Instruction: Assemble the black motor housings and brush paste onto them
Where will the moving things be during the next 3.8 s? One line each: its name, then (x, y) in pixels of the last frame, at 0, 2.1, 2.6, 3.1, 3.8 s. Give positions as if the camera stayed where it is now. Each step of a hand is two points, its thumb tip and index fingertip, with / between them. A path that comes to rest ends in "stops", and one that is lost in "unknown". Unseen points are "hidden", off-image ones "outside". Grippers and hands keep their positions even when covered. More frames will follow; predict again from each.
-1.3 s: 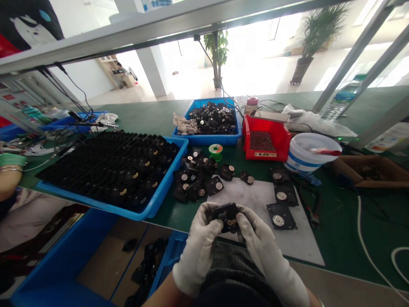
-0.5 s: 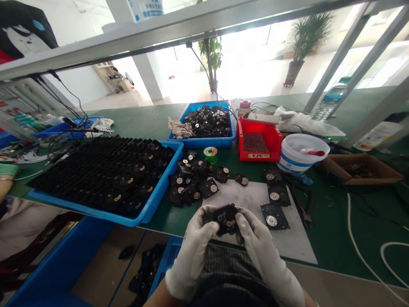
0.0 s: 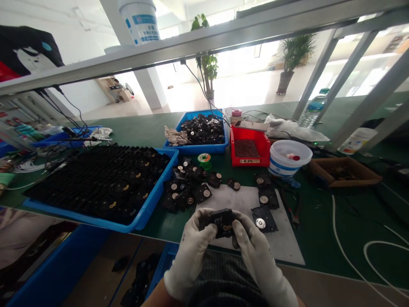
smartphone: (254, 125) (254, 125) (254, 125) (283, 120) (259, 139)

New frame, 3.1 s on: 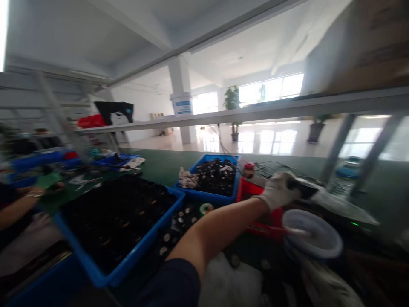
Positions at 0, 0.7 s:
smartphone: (303, 186) (266, 205)
left hand: (309, 185)/(305, 184) (285, 228)/(266, 208)
right hand: (273, 260)/(272, 247) outside/(329, 286)

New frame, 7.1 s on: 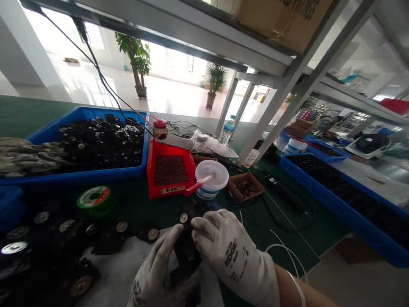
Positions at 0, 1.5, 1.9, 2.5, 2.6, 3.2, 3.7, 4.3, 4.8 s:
black motor housing: (187, 250) hidden hidden (190, 259) (189, 259) (190, 264) (186, 253) (185, 250) (185, 247)
right hand: (195, 231)/(194, 236) (249, 180)/(252, 177) (229, 220)/(224, 218) (208, 240)/(199, 242) (207, 240)/(199, 242) (194, 246)/(200, 220) (201, 242)/(202, 216) (202, 233)/(203, 213) (198, 236)/(202, 215)

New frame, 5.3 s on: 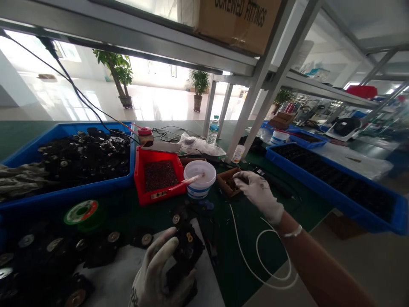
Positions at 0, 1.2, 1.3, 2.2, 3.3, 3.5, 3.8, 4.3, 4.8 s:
black motor housing: (185, 249) (183, 244) (184, 244) (177, 260) (179, 262) (178, 262) (175, 265) (180, 255) (180, 255)
left hand: (182, 260)/(173, 241) (182, 257)/(169, 230) (182, 258)/(170, 230) (187, 264)/(186, 241) (185, 264)/(171, 239) (184, 267)/(171, 242) (183, 268)/(167, 241) (186, 261)/(162, 233) (190, 263)/(163, 228)
right hand: (230, 183)/(229, 182) (231, 182)/(232, 179) (230, 183)/(232, 181) (186, 251)/(185, 258) (191, 230)/(193, 242) (191, 230)/(192, 242) (186, 236)/(187, 244) (196, 232)/(189, 237) (192, 230)/(190, 238)

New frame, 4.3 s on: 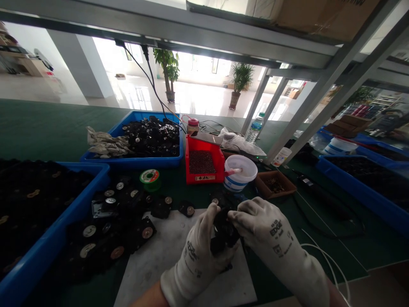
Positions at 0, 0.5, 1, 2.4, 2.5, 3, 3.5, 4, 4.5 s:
left hand: (228, 237)/(215, 206) (229, 240)/(214, 202) (229, 241)/(213, 202) (229, 240)/(222, 209) (229, 240)/(224, 211) (229, 239)/(224, 213) (229, 238)/(224, 222) (230, 240)/(228, 234) (234, 251)/(228, 243)
right hand: (237, 216)/(231, 218) (233, 215)/(231, 220) (231, 217)/(229, 220) (228, 217)/(224, 204) (225, 217)/(224, 205) (230, 215)/(229, 202) (233, 213)/(225, 208) (233, 211)/(223, 209) (239, 219)/(227, 215)

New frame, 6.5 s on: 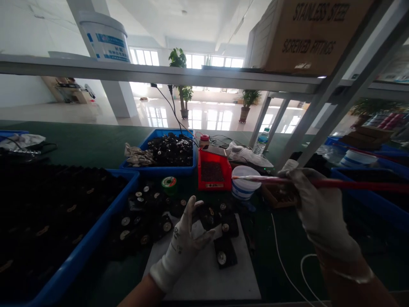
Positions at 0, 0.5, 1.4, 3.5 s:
red-handled paste brush: (313, 182) (246, 241) (284, 234) (247, 180)
dirty beige rag: (139, 155) (139, 155) (139, 155) (141, 135)
left hand: (210, 227)/(192, 196) (211, 233)/(192, 202) (206, 230)/(190, 208) (138, 142)/(138, 140)
right hand: (286, 169)/(283, 175) (251, 246)/(240, 247) (256, 218)/(253, 228) (135, 134)/(134, 132)

